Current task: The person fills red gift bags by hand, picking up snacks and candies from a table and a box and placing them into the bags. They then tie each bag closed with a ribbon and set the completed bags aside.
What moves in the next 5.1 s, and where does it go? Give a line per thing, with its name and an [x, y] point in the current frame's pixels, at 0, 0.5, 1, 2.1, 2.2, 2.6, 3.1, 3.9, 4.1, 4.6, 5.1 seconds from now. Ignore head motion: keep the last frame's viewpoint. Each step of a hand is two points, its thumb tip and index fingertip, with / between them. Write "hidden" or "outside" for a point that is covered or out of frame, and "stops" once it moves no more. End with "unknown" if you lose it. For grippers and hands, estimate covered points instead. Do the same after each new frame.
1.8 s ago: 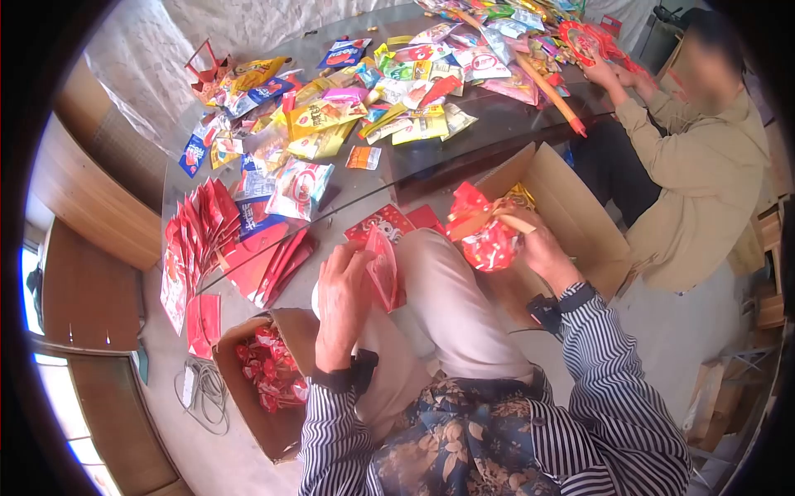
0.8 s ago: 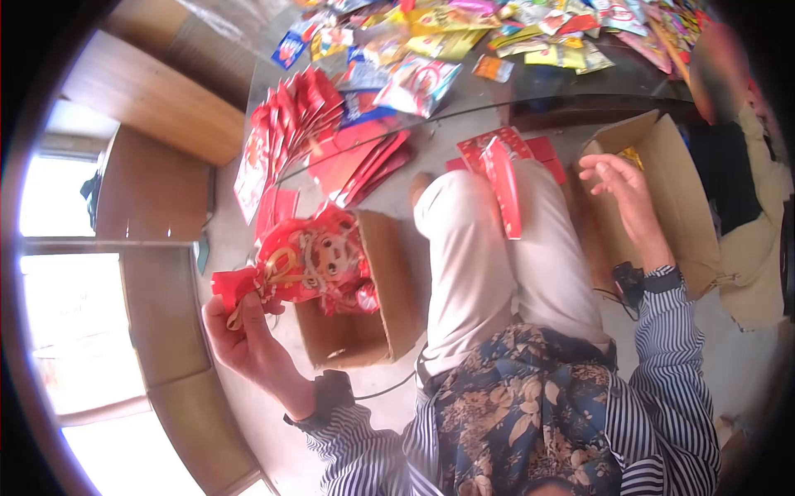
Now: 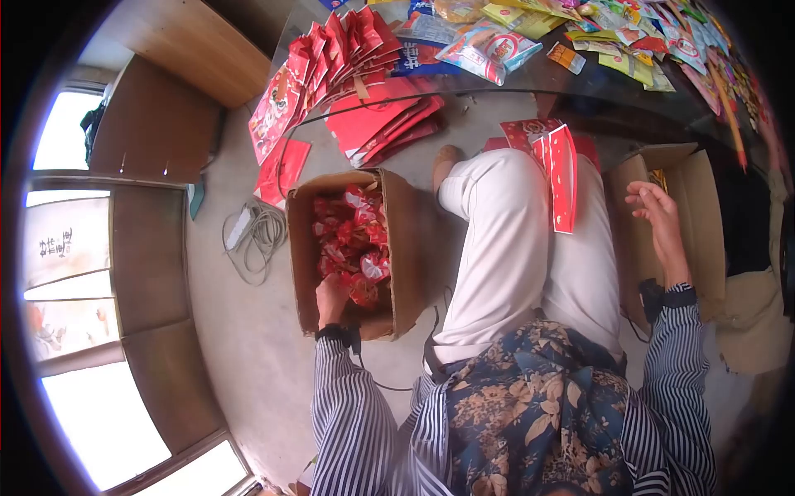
filled red gift bag tied with gold ribbon: [358, 288] [362, 286] hidden hidden hidden hidden hidden [379, 283] stops
bunch of white snack packets: hidden hidden hidden [662, 266] [662, 266] [660, 269] [662, 265] [721, 201] [706, 116] [598, 6] [568, 40]
left hand: [344, 285]/[341, 283] [352, 263]/[348, 262] [545, 169]/[565, 156] [570, 183]/[588, 172] [569, 184]/[585, 172] [565, 186]/[582, 173] [563, 181]/[586, 170] [570, 186]/[582, 177] [569, 189]/[580, 178] [569, 187]/[576, 178] [570, 190]/[585, 175]
right hand: [644, 189]/[633, 186] [662, 208]/[652, 204] [698, 228]/[692, 225] [638, 295]/[650, 266] [633, 297]/[644, 268] [638, 282]/[640, 272] [659, 273]/[664, 268] [737, 212]/[740, 191] [729, 124]/[727, 104] [613, 13]/outside [593, 48]/[600, 36]

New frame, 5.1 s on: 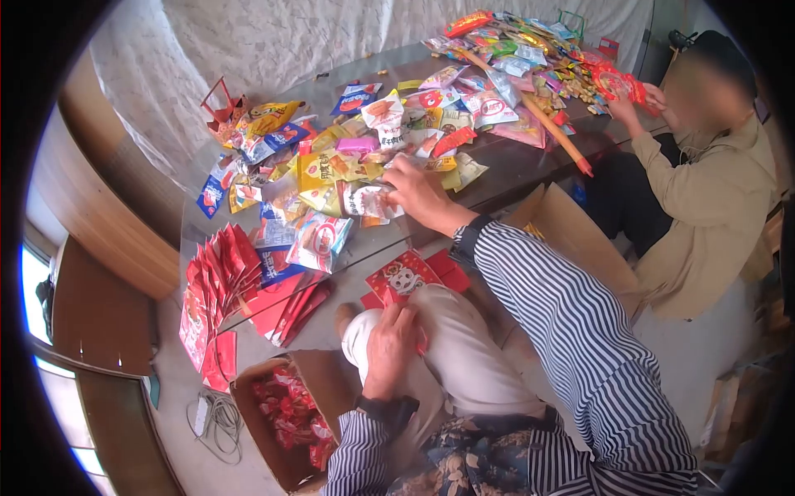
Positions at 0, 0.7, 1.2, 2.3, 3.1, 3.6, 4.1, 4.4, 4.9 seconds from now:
empty red gift bag: [407, 319] [409, 315] [415, 302] [414, 300] [415, 308] [410, 312] [410, 316] stops
bunch of assorted clear-wrapped snacks: hidden hidden hidden [507, 298] [536, 276] [550, 242] [423, 129] [358, 145] [372, 156]
slim gold snack packet: hidden hidden hidden hidden [567, 263] [592, 241] [460, 142] [383, 123] [448, 214]
right hand: [389, 195]/[391, 181] [544, 221]/[543, 221] [538, 302]/[540, 281] [507, 296]/[515, 285] [552, 272]/[552, 268] [571, 259]/[571, 247] [454, 127]/[450, 123] [391, 116]/[396, 103] [463, 193]/[455, 188]

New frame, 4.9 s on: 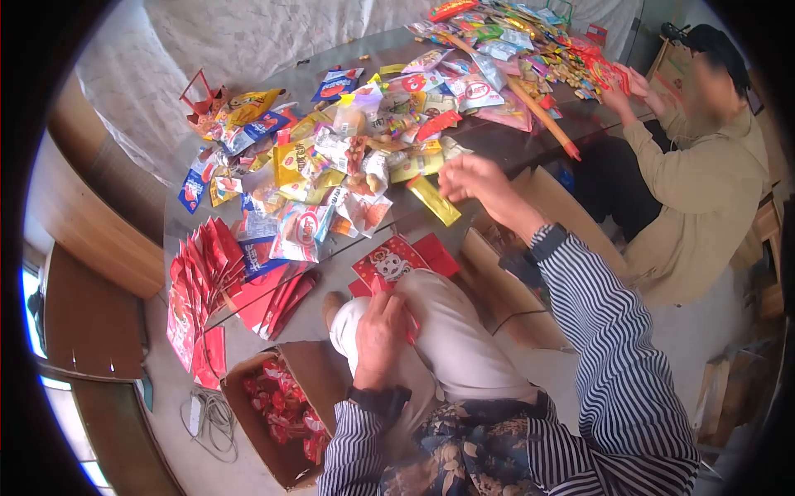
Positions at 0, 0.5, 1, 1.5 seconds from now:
slim gold snack packet: [434, 200] [461, 270] [468, 264] [463, 262]
right hand: [448, 178]/[440, 173] [447, 217]/[443, 214] [484, 281]/[480, 280] [470, 281]/[473, 287]

